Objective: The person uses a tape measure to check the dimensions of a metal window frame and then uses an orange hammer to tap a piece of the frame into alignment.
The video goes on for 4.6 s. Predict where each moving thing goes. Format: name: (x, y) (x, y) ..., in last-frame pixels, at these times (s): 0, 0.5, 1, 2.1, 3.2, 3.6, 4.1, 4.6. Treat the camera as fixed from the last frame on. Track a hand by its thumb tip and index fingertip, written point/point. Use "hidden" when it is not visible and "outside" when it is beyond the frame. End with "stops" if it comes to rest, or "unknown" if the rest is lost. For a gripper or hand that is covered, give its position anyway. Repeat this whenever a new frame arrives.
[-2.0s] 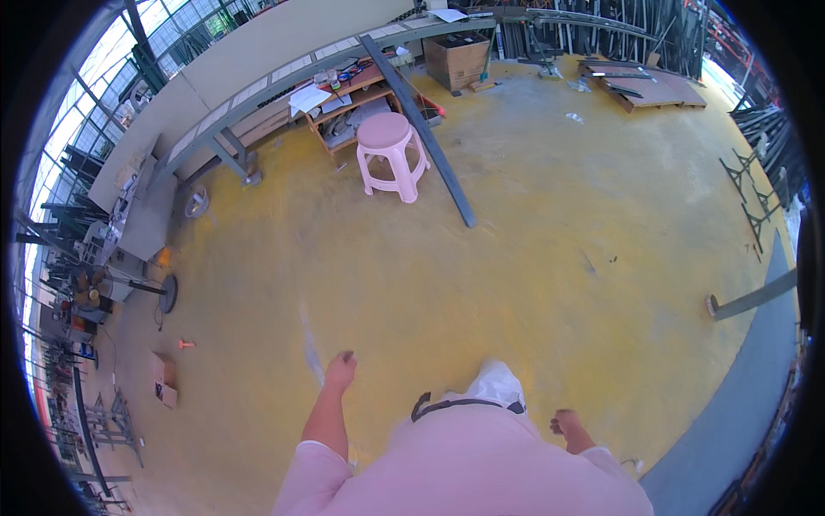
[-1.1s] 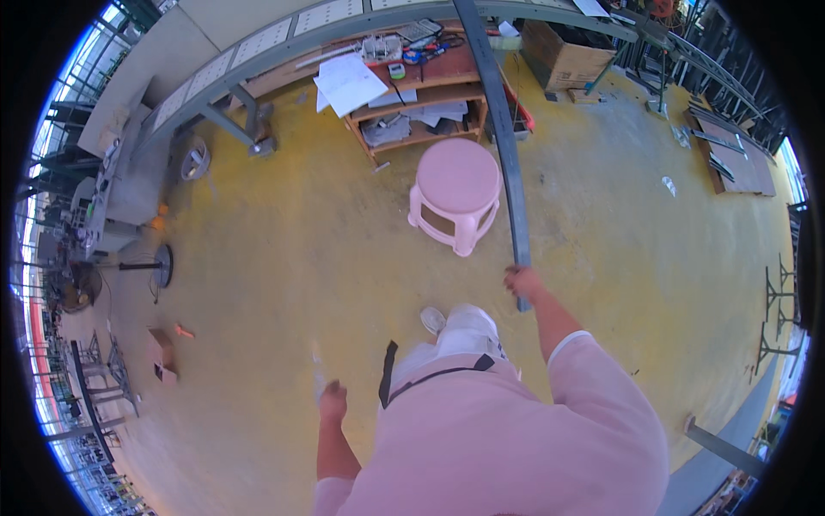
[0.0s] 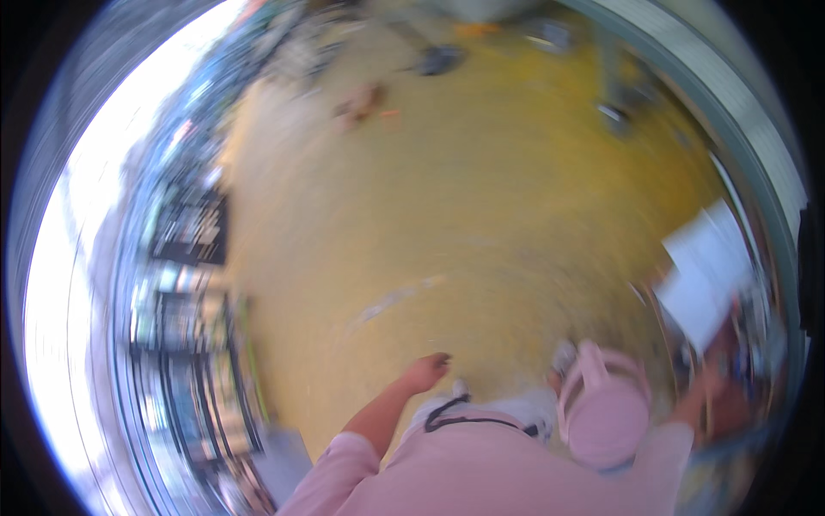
green tape measure: (608, 356) (497, 340) hidden hidden hidden (238, 434) (204, 446) (195, 441)
left hand: (444, 373)/(444, 364) (404, 418)/(404, 410) (350, 429)/(354, 428) (282, 466)/(287, 467) (261, 478)/(264, 480) (239, 469)/(242, 469) (206, 469)/(206, 470) (198, 464)/(199, 470)
right hand: (718, 335)/(727, 331) (501, 325)/(504, 324) (404, 328)/(408, 322) (298, 379)/(300, 375) (255, 419)/(256, 415) (241, 433)/(243, 429) (201, 442)/(202, 443) (189, 436)/(192, 439)

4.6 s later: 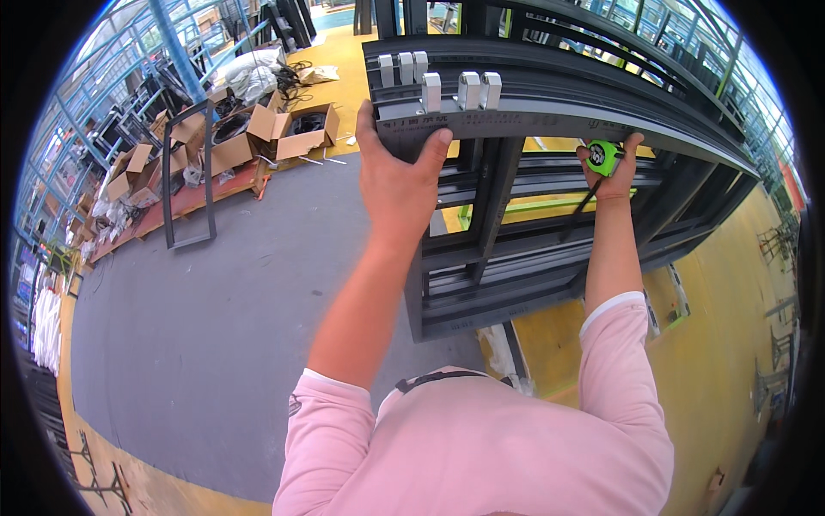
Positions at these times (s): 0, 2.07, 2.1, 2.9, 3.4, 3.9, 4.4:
green tape measure: (602, 157) (568, 483) (573, 485) (688, 435) (725, 396) (749, 304) (729, 253)
left hand: (451, 134)/(367, 109) (576, 472)/(579, 466) (581, 474)/(582, 467) (697, 394)/(692, 390) (714, 277)/(716, 280) (724, 277)/(722, 281) (703, 248)/(700, 253)
right hand: (640, 134)/(605, 122) (558, 488)/(576, 465) (564, 491)/(581, 469) (676, 441)/(676, 438) (695, 417)/(693, 418) (742, 309)/(740, 312) (725, 258)/(724, 259)

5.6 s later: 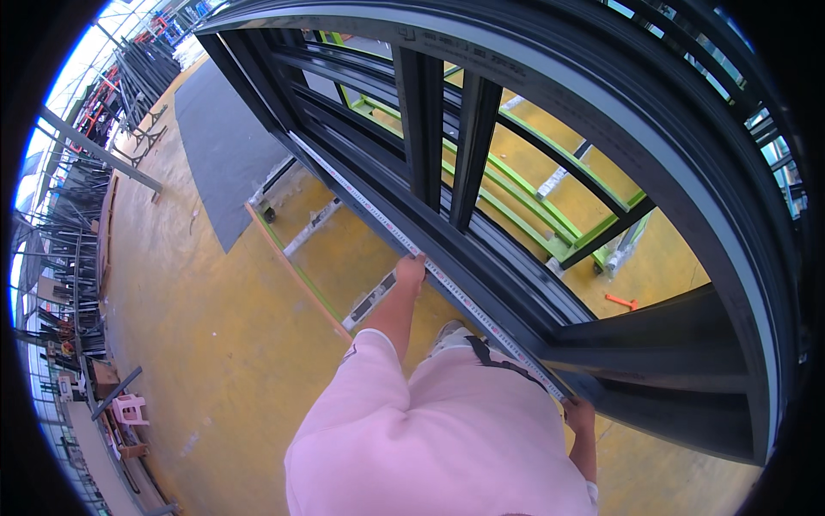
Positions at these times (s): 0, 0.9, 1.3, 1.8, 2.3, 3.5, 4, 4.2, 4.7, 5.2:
green tape measure: (570, 404) (565, 387) (563, 386) (564, 385) (562, 385) (737, 478) (742, 471) (743, 467) hidden hidden
left hand: (422, 253)/(425, 259) (410, 240)/(411, 243) (407, 238)/(409, 239) (408, 239)/(410, 241) (408, 237)/(410, 240) (323, 46)/(337, 61) (308, 32)/(324, 45) (297, 34)/(311, 48) (282, 31)/(290, 38) (283, 27)/(295, 36)
right hand: (565, 402)/(565, 410) (560, 384)/(564, 386) stops

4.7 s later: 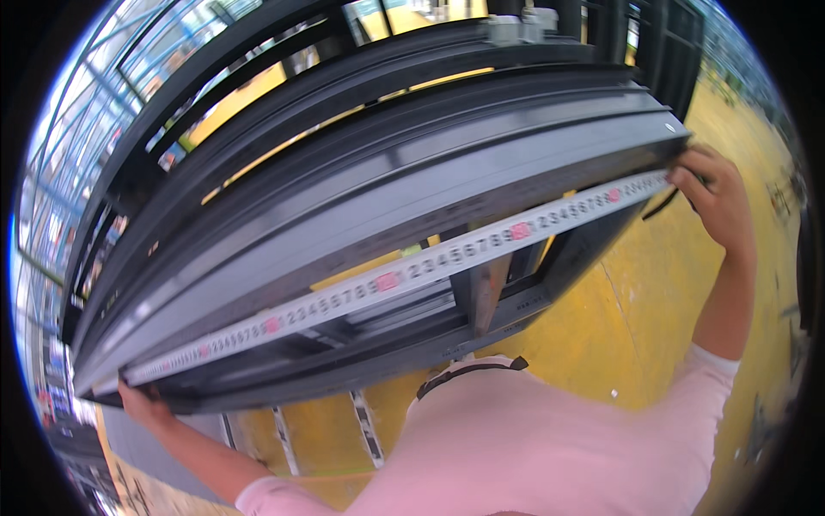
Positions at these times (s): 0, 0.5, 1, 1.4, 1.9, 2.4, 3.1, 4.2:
green tape measure: (683, 174) (685, 180) (689, 180) (669, 242) (520, 350) (519, 373) (431, 501) outside
left hand: (117, 376)/(125, 372) (115, 372)/(125, 367) (114, 371)/(127, 366) (140, 402)/(145, 391) (325, 393)/(338, 387) (475, 405)/(468, 400) outside outside
right hand: (672, 175)/(677, 174) (674, 176)/(681, 176) (675, 176)/(682, 175) (654, 253)/(656, 241) (513, 357)/(515, 351) (512, 383)/(515, 378) (433, 511)/(436, 495) outside

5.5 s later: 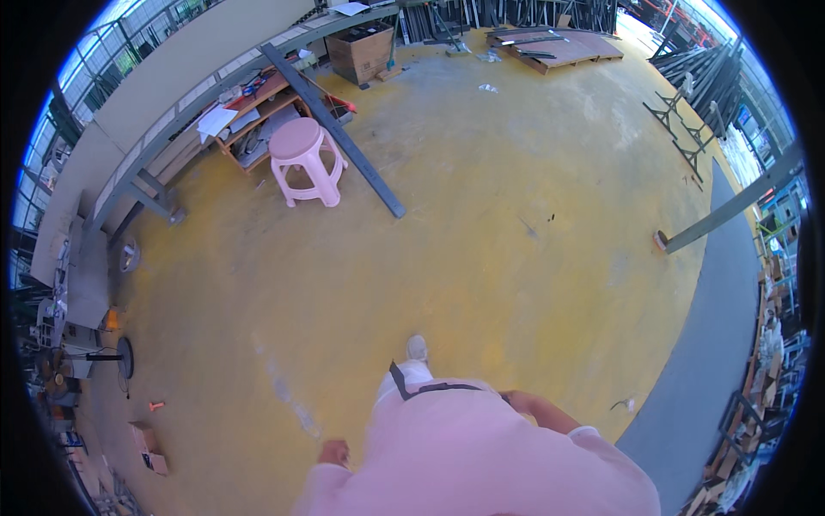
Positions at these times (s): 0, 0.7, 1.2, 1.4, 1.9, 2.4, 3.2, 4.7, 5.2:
left hand: (341, 449)/(341, 446) (351, 239)/(354, 245) (345, 87)/(342, 94) (353, 35)/(351, 38) (341, 89)/(344, 92) (333, 27)/(334, 32) (328, 29)/(324, 33) stops
right hand: (493, 405)/(488, 398) (487, 164)/(479, 159) (447, 81)/(452, 80) (427, 64)/(433, 63) (420, 38)/(418, 38) (401, 23)/(402, 29) (397, 20)/(399, 25) stops

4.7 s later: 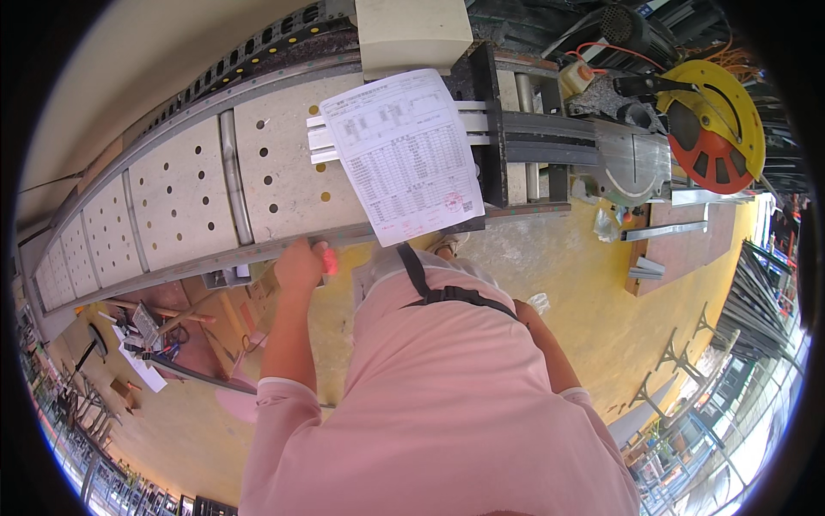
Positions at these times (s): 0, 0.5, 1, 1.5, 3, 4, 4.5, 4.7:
right hand: (499, 317)/(499, 306) (498, 318)/(501, 306) (499, 317)/(499, 305) (496, 312)/(497, 298) (519, 231)/(555, 202) (518, 227)/(554, 201) (519, 230)/(549, 206) (503, 277)/(503, 260)

